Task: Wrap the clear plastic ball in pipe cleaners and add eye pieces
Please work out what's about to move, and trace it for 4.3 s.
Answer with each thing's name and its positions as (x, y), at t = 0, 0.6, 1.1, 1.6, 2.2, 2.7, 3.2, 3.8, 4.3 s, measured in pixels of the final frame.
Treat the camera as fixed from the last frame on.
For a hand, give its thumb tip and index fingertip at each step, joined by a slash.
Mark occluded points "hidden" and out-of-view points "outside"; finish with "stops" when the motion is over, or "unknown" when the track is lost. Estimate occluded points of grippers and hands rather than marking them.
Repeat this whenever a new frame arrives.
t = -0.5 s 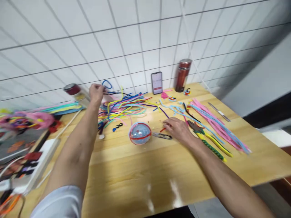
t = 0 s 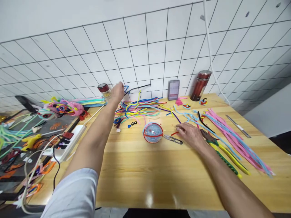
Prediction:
blue pipe cleaner: (126, 89) (127, 88) (129, 87) (133, 65) (151, 101) (167, 195) (151, 217) (164, 196) outside
left hand: (123, 88)/(124, 87) (129, 94)/(128, 91) (128, 88)/(127, 88) (132, 69)/(131, 71) (148, 100)/(146, 103) (153, 207)/(151, 202) outside outside outside
right hand: (178, 128)/(175, 128) (177, 129)/(174, 129) (177, 129)/(174, 129) (177, 129)/(175, 129) (182, 125)/(181, 117) (176, 194)/(177, 197) (181, 217)/outside (174, 216)/(167, 185) outside

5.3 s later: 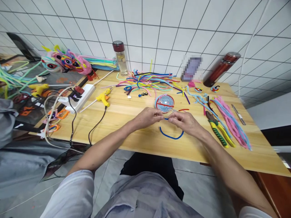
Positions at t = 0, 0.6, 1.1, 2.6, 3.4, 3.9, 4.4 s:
blue pipe cleaner: (175, 137) (178, 121) (169, 112) (169, 121) (166, 119) (168, 121) (168, 119)
clear plastic ball with red trim: (165, 103) (164, 103) (163, 94) (166, 90) stops
left hand: (163, 118)/(161, 121) (167, 112)/(161, 96) (165, 102)/(161, 89) (165, 109)/(165, 112) (163, 110)/(162, 112) (164, 113)/(164, 113) (163, 113)/(162, 114)
right hand: (168, 119)/(169, 123) (180, 101)/(179, 106) (174, 93)/(174, 98) (169, 110)/(169, 113) (170, 110)/(168, 109) (168, 111)/(166, 112) (169, 111)/(167, 108)

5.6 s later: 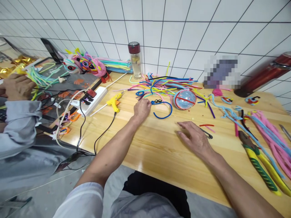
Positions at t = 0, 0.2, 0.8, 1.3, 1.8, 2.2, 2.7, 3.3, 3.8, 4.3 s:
blue pipe cleaner: (170, 111) (170, 111) (183, 141) (189, 135) (190, 138) (187, 144) (183, 140) (181, 138) (184, 144) (182, 148)
left hand: (148, 105)/(151, 106) (148, 105)/(150, 106) (185, 123)/(182, 125) (183, 125)/(181, 126) (187, 126)/(182, 128) (191, 125)/(184, 126) (179, 128)/(180, 129) (177, 131)/(178, 132) (186, 128)/(181, 128) (184, 125)/(181, 126)
right hand: (179, 131)/(176, 124) (179, 131)/(176, 124) (186, 128)/(185, 124) (190, 125)/(188, 127) (191, 126)/(190, 128) (192, 126)/(191, 128) (187, 128)/(184, 130) (184, 129)/(182, 131) (188, 127)/(187, 129) (188, 126)/(188, 128)

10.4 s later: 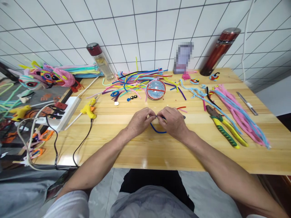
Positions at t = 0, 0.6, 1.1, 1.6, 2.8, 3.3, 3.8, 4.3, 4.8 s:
left hand: (155, 117)/(154, 119) (156, 111)/(154, 114) (154, 118)/(154, 119) (156, 112)/(153, 115) (155, 112)/(154, 115) (154, 114)/(154, 116) (154, 113)/(154, 116) (154, 111)/(154, 114) (157, 113)/(154, 116)

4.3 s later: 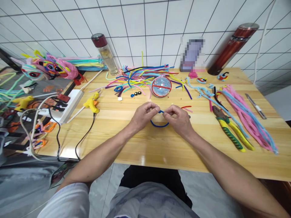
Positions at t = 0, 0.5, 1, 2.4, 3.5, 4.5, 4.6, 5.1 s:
left hand: (160, 109)/(158, 112) (162, 111)/(158, 114) (160, 110)/(159, 112) (160, 115)/(159, 116) (165, 113)/(160, 113) (161, 108)/(159, 108) (164, 111)/(161, 110) (162, 109)/(159, 111)

